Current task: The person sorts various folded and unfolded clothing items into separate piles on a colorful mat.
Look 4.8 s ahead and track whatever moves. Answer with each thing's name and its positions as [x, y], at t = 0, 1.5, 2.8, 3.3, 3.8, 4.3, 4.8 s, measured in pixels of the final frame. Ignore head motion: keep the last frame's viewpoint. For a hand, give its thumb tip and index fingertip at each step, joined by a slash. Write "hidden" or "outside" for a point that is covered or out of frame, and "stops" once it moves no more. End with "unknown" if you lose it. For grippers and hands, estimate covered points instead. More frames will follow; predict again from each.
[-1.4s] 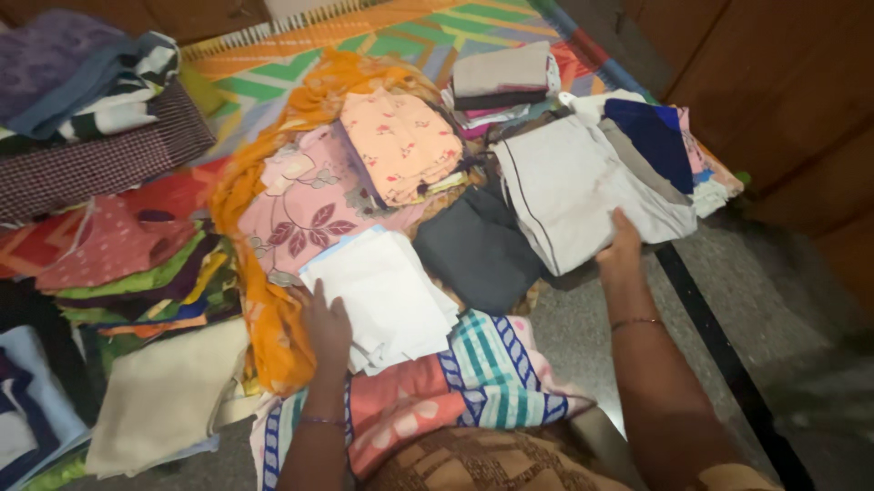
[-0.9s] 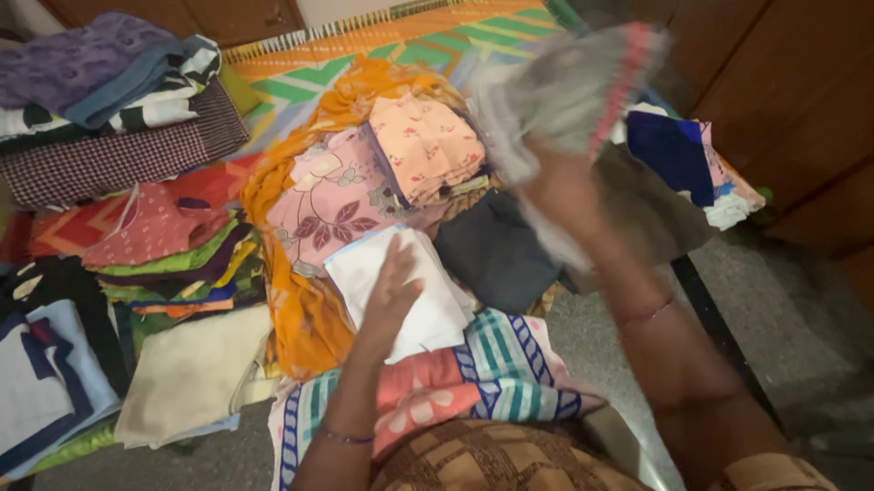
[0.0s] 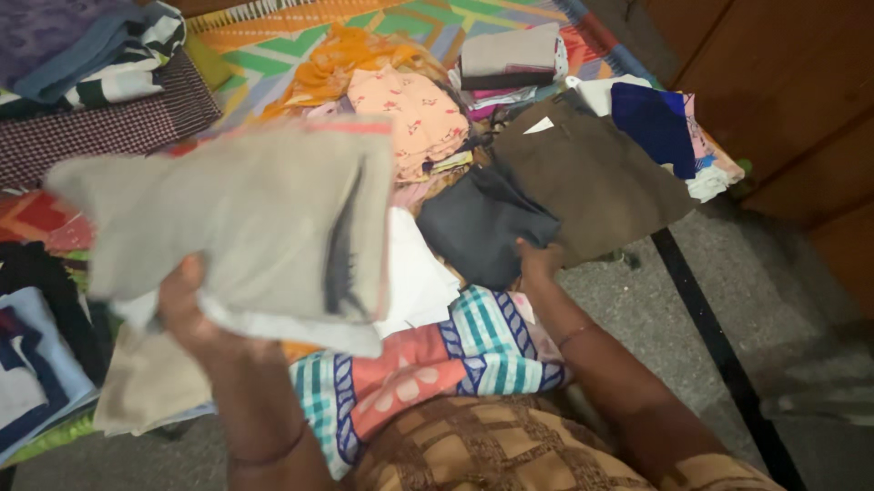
folded beige and light grey garments with a coral stripe: [246, 229] [247, 285] [309, 261] [309, 254] [323, 264] [293, 259] [311, 262]
folded dark grey trousers: [485, 225] [609, 105] [568, 180] [574, 181] [591, 176] [631, 145] [585, 173]
stack of folded trousers with a brown pair on top: [594, 177] [594, 177] [594, 177] [594, 177] [594, 177] [594, 177] [577, 193]
left hand: [210, 271]/[192, 225] [216, 304]/[229, 256] [277, 277]/[297, 244] [284, 268]/[291, 229] [287, 273]/[285, 239] [265, 274]/[267, 239] [274, 276]/[279, 243]
right hand: [518, 241]/[539, 240] [644, 129]/[627, 117] [611, 183]/[632, 159] [649, 172]/[669, 160] [529, 195]/[533, 170] [647, 117]/[640, 101] [513, 207]/[518, 177]

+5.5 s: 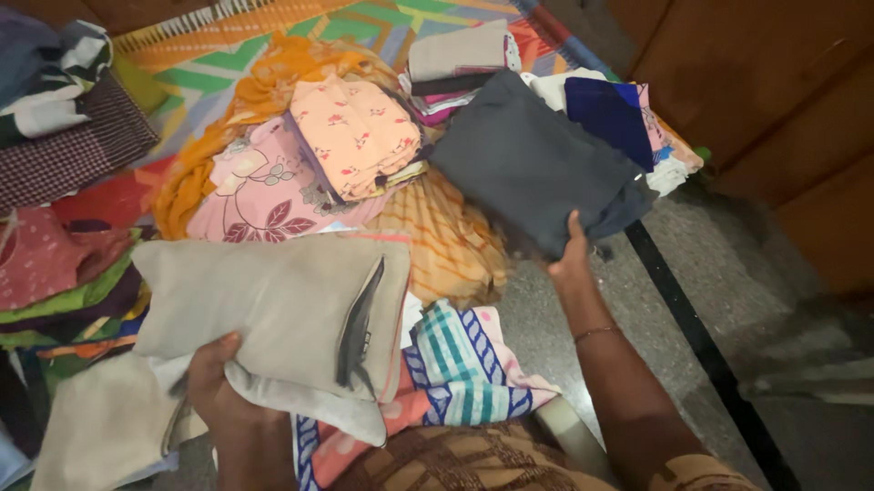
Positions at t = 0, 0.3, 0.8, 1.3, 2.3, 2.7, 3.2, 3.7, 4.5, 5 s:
folded beige and light grey garments with a coral stripe: [276, 321] [258, 327] [265, 321] [272, 320] [449, 313] [490, 328] [527, 228] [531, 170] [527, 186] [535, 179]
folded dark grey trousers: [538, 164] [544, 133] [526, 143] [502, 172] [475, 114] stops
stack of folded trousers with a brown pair on top: [508, 235] [505, 177] [481, 185] [472, 243] hidden hidden hidden hidden hidden hidden
left hand: [233, 337]/[229, 288] [221, 346]/[223, 295] [230, 346]/[233, 300] [232, 345]/[232, 292] [361, 296]/[386, 279] [392, 331]/[412, 317] [444, 207]/[402, 170] [468, 206]/[459, 168] [485, 221]/[477, 209] [468, 163]/[435, 148]
right hand: [574, 210]/[557, 217] [591, 159]/[560, 178] [535, 188]/[528, 190] [515, 231]/[501, 230] [472, 293]/[455, 283] [572, 283]/[544, 272] [621, 227]/[620, 194] [540, 225]/[565, 209] [584, 203]/[599, 186] [592, 222]/[608, 212]

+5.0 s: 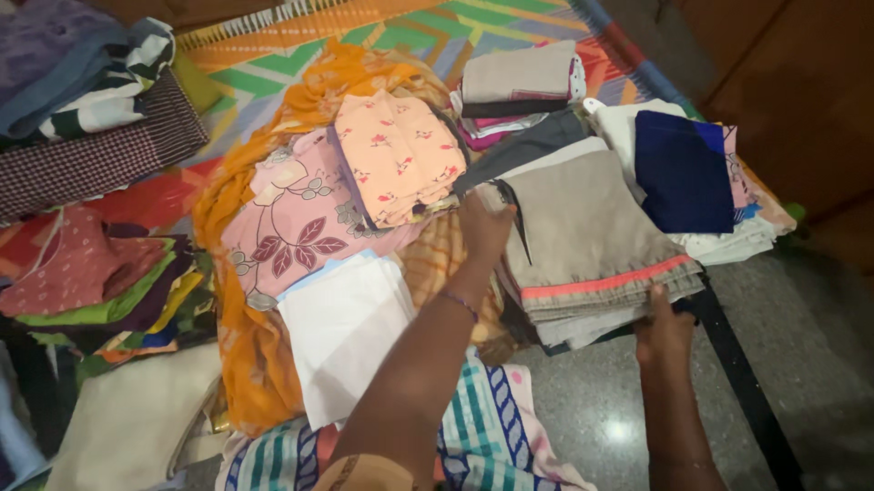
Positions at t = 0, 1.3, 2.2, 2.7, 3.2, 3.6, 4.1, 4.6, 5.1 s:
folded beige and light grey garments with a coral stripe: [590, 236] [581, 236] [566, 227] [559, 243] stops
stack of folded white and blue cloths: [348, 331] [348, 331] [348, 331] [368, 342] [355, 353] [357, 345] [383, 331] [383, 331] [370, 330]
left hand: [515, 207]/[479, 186] [498, 208]/[477, 193] [473, 306]/[439, 260] [314, 360]/[327, 347] [339, 376]/[358, 370] [320, 378]/[326, 368] [321, 346]/[339, 341] [338, 338]/[336, 343] [295, 333]/[336, 327]
right hand: [652, 291]/[671, 280] [628, 283]/[666, 279] [622, 293]/[657, 284] [466, 355]/[484, 314] [334, 360]/[362, 328] [353, 337]/[359, 303] [397, 299]/[408, 297] [411, 291]/[402, 304] [397, 286]/[381, 297]

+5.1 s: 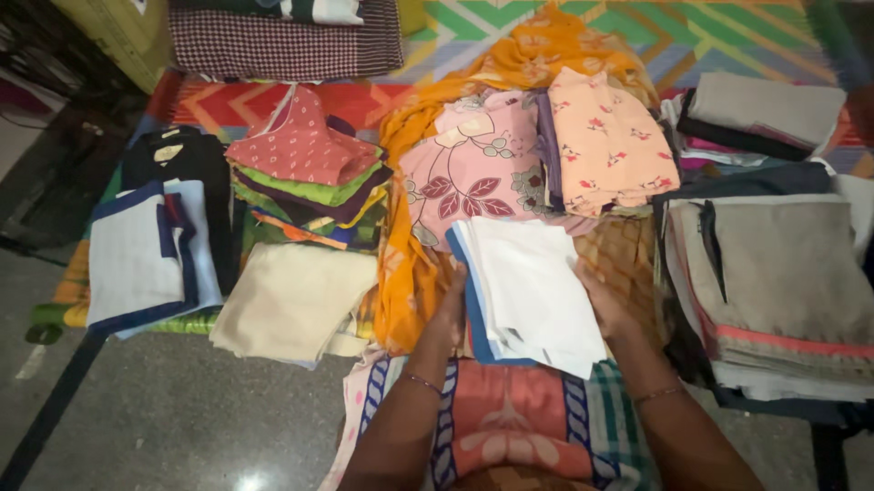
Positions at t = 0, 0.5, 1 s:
stack of folded white and blue cloths: [527, 292] [535, 293] outside
left hand: [463, 267]/[488, 275] [476, 272]/[512, 265] [778, 231]/[792, 228]
right hand: [579, 262]/[548, 264] [604, 273]/[565, 269] outside

